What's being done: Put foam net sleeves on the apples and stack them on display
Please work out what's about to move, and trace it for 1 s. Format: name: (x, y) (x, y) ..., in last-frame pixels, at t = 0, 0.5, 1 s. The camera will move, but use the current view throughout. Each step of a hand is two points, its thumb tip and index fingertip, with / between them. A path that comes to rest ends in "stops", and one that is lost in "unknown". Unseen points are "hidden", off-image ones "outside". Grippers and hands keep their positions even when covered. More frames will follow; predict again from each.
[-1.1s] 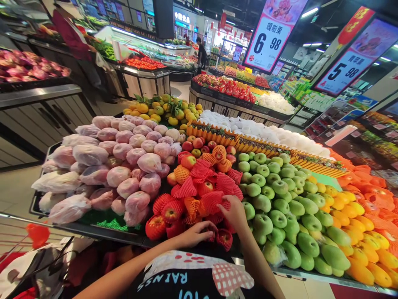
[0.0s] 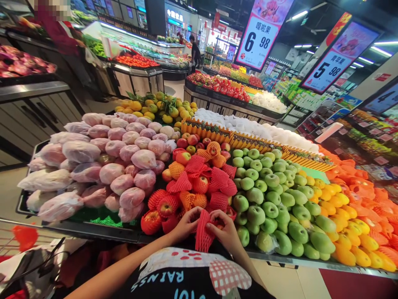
red foam net sleeve: (203, 231) (198, 225) (196, 228)
left hand: (205, 220)/(205, 218) (198, 204)/(195, 204) (166, 182)/(173, 171)
right hand: (206, 225)/(209, 222) (199, 229)/(199, 220) (202, 223)/(200, 217)

